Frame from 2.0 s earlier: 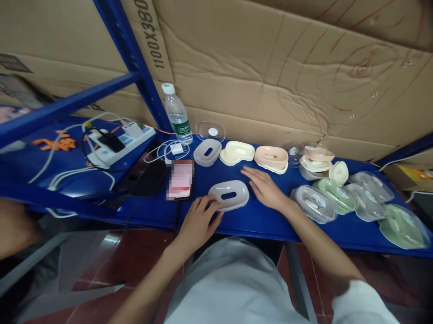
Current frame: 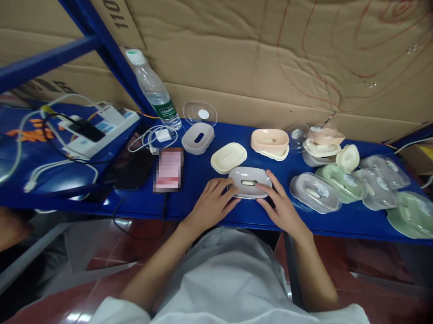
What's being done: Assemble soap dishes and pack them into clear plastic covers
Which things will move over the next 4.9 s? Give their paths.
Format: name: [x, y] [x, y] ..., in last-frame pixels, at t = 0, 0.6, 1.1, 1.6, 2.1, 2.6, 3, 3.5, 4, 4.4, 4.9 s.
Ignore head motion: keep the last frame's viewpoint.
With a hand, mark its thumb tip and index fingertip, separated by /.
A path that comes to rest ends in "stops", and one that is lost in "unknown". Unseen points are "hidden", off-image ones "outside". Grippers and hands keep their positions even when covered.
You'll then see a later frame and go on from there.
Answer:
gray slotted soap tray: [250, 183] [248, 185] [230, 196] [224, 192] [224, 192] [228, 197] [234, 201] [234, 201] [235, 200] [231, 201] [231, 198]
cream soap dish base: [249, 184] [247, 185] [231, 195] [224, 192] [224, 192] [228, 195] [235, 200] [232, 199] [233, 199] [229, 200] [228, 198]
clear plastic cover: [200, 114] [200, 114] [200, 114] [198, 113] [221, 136] [231, 199] [233, 214] [236, 207] [238, 201] [233, 201] [233, 199]
left hand: [236, 198]/[238, 193] [234, 197]/[239, 192] [222, 211]/[225, 205] [214, 211]/[220, 206] [215, 211]/[220, 205] [221, 213]/[219, 192] [224, 212]/[222, 195] [223, 212]/[220, 190] [225, 216]/[220, 189] [223, 217]/[224, 192] [219, 215]/[221, 189]
right hand: [260, 200]/[254, 184] [259, 201]/[254, 186] [251, 188]/[247, 167] [214, 114]/[219, 112] [246, 126]/[236, 116] [254, 206]/[250, 187] [244, 227]/[244, 194] [242, 226]/[252, 189] [241, 220]/[244, 190] [238, 221]/[240, 193] [238, 222]/[235, 199]

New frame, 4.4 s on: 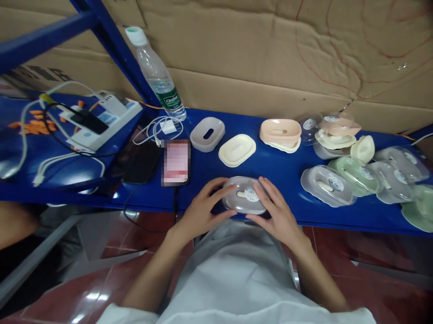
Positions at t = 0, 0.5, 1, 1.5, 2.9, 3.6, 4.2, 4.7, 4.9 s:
gray slotted soap tray: [245, 195] [245, 194] [244, 195] [259, 189] [381, 132] [379, 137] stops
cream soap dish base: [242, 194] [242, 193] [241, 194] [259, 189] hidden hidden hidden hidden hidden
clear plastic cover: [246, 195] [246, 193] [245, 194] [261, 189] [382, 131] [379, 136] stops
pink slotted soap tray: [280, 131] [280, 131] [280, 131] [280, 131] [280, 131] [276, 131] [283, 144] [260, 181] [251, 189]
cream soap dish base: [285, 146] [285, 146] [285, 146] [285, 146] [285, 146] [284, 146] [267, 167] [252, 200] [249, 204]
left hand: [234, 211]/[235, 186] [230, 209]/[233, 183] [231, 211]/[232, 183] [232, 208]/[231, 180] [229, 198]/[233, 192] [229, 200]/[233, 194] [233, 202]/[239, 191] [241, 202]/[242, 199] [236, 206]/[243, 195]
right hand: [249, 215]/[253, 187] [249, 216]/[248, 193] [249, 215]/[244, 195] [263, 210]/[271, 191] [385, 130]/[394, 128] [283, 143]/[279, 125] [287, 155]/[282, 151] [268, 199]/[262, 188] [252, 214]/[248, 199]

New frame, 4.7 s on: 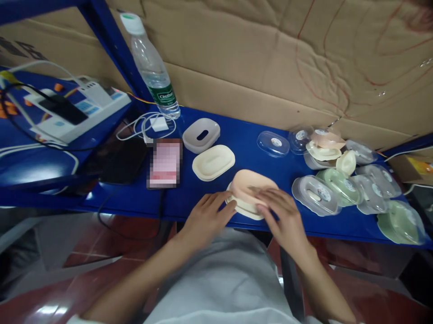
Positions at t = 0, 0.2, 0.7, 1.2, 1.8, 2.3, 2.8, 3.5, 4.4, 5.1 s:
cream soap dish base: [214, 162] [214, 162] [217, 162] [240, 157] [240, 157] [240, 157] [240, 157] [240, 157] [240, 157] [230, 171]
pink slotted soap tray: [254, 188] [244, 195] [242, 199] [240, 194] [235, 194] [229, 192] [227, 192] [280, 137] stops
cream soap dish base: [245, 207] [241, 211] [242, 199] [239, 194] [234, 193] [230, 192] [226, 193] [278, 138] stops
clear plastic cover: [273, 143] [273, 143] [273, 143] [273, 143] [274, 150] [236, 187] [228, 190] [281, 135] stops
gray slotted soap tray: [202, 135] [202, 135] [202, 135] [202, 135] [202, 135] [202, 135] [202, 135] [202, 135] [204, 135] [233, 172]
clear plastic cover: [300, 139] [300, 139] [300, 139] [300, 139] [300, 139] [300, 139] [300, 139] [305, 140] [268, 183] [273, 175]
left hand: [233, 209]/[234, 205] [227, 213]/[235, 201] [214, 187]/[218, 172] [232, 195]/[239, 171] [221, 208]/[225, 184] [223, 208]/[218, 176] [222, 210]/[222, 181] [222, 203]/[227, 183] [200, 150]/[200, 141] [228, 189]/[227, 183]
right hand: [261, 207]/[255, 196] [244, 222]/[241, 206] [250, 221]/[241, 207] [251, 211]/[242, 193] [264, 163]/[270, 147] [253, 203]/[246, 188] [240, 213]/[232, 199] [295, 148]/[298, 136] [262, 201]/[268, 181] [267, 195]/[272, 178]

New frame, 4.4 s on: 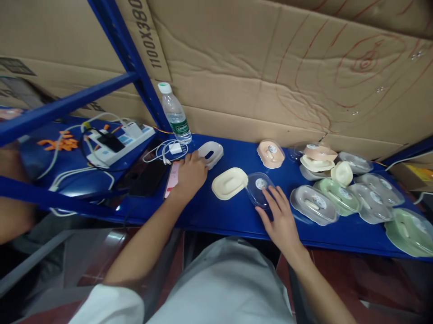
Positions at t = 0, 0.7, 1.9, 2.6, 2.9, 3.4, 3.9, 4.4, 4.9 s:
cream soap dish base: [229, 183] [233, 184] [237, 204] [246, 182] [252, 157] [228, 147] stops
gray slotted soap tray: [210, 155] [232, 183] [238, 204] [247, 182] [252, 157] [228, 147] stops
clear plastic cover: [261, 190] [267, 185] [238, 202] [247, 181] [253, 154] [228, 144] stops
clear plastic cover: [298, 153] [298, 153] [298, 153] [298, 153] [298, 153] [298, 153] [294, 154] [285, 162] [263, 178]
cream soap dish base: [317, 165] [317, 165] [317, 165] [317, 165] [317, 165] [317, 165] [317, 165] [317, 165] [307, 158]
left hand: [206, 167]/[206, 160] [230, 199]/[229, 194] [232, 225]/[230, 186] [228, 213]/[227, 185] [227, 210]/[228, 188] [228, 210]/[232, 193] [228, 211]/[233, 196] [229, 211]/[233, 200] [234, 212]/[241, 198]
right hand: [260, 209]/[263, 189] [266, 204]/[269, 188] [247, 222]/[238, 212] [247, 197]/[246, 178] [250, 175]/[256, 157] [265, 173]/[266, 163] [287, 155]/[286, 155] [281, 161]/[278, 158] [304, 166]/[299, 161]

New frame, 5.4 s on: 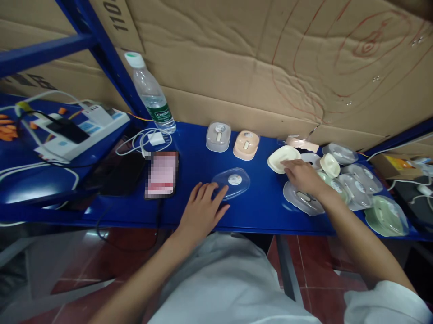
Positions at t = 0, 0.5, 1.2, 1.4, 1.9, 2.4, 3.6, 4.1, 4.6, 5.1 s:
clear plastic cover: [231, 184] [220, 184] [208, 191] [208, 184] [230, 181] [224, 180] [219, 177] [196, 147] [194, 135] [194, 135]
cream soap dish base: [283, 159] [257, 171] [243, 172] [239, 172] [231, 186] [226, 187] [219, 180] [206, 157] [195, 138] [195, 138]
gray slotted soap tray: [309, 161] [287, 166] [240, 173] [239, 173] [234, 184] [227, 186] [220, 179] [196, 149] [194, 138] [194, 138]
pink slotted soap tray: [302, 145] [302, 145] [302, 145] [302, 145] [302, 145] [302, 145] [302, 145] [302, 145] [278, 167] [243, 195]
left hand: [226, 203]/[228, 187] [250, 201]/[256, 183] [212, 204]/[210, 186] [213, 198]/[211, 178] [231, 193]/[230, 176] [227, 194]/[226, 176] [221, 190]/[220, 172] [207, 150]/[192, 139] [239, 179]/[245, 158] [229, 202]/[235, 195]
right hand: [286, 169]/[279, 165] [282, 168]/[279, 165] [241, 193]/[228, 176] [248, 190]/[237, 177] [245, 200]/[249, 172] [242, 200]/[237, 181] [244, 201]/[244, 178] [265, 179]/[269, 165] [258, 177]/[257, 167] [258, 167]/[254, 154]

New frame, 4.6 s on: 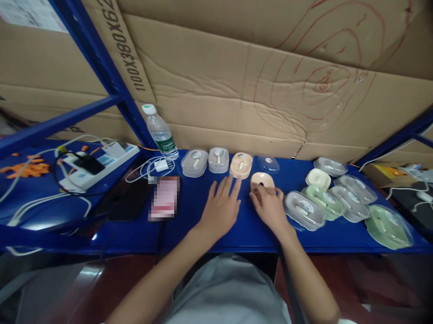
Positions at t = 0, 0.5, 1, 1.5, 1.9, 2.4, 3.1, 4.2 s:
pink slotted soap tray: [262, 184] [234, 207] [226, 204] [226, 205] [225, 206] [224, 205] [225, 205] [214, 198]
left hand: [234, 198]/[238, 177] [227, 221]/[232, 213] [220, 218]/[226, 210] [222, 219]/[226, 213] [222, 220]/[226, 215] [219, 220]/[226, 213] [219, 220]/[226, 212] [212, 213]/[217, 204]
right hand: [253, 194]/[251, 185] [251, 184]/[247, 174] [242, 174]/[237, 169] [239, 177]/[235, 169] [262, 168]/[262, 156] [237, 170]/[238, 151] [246, 157]/[245, 147] unknown

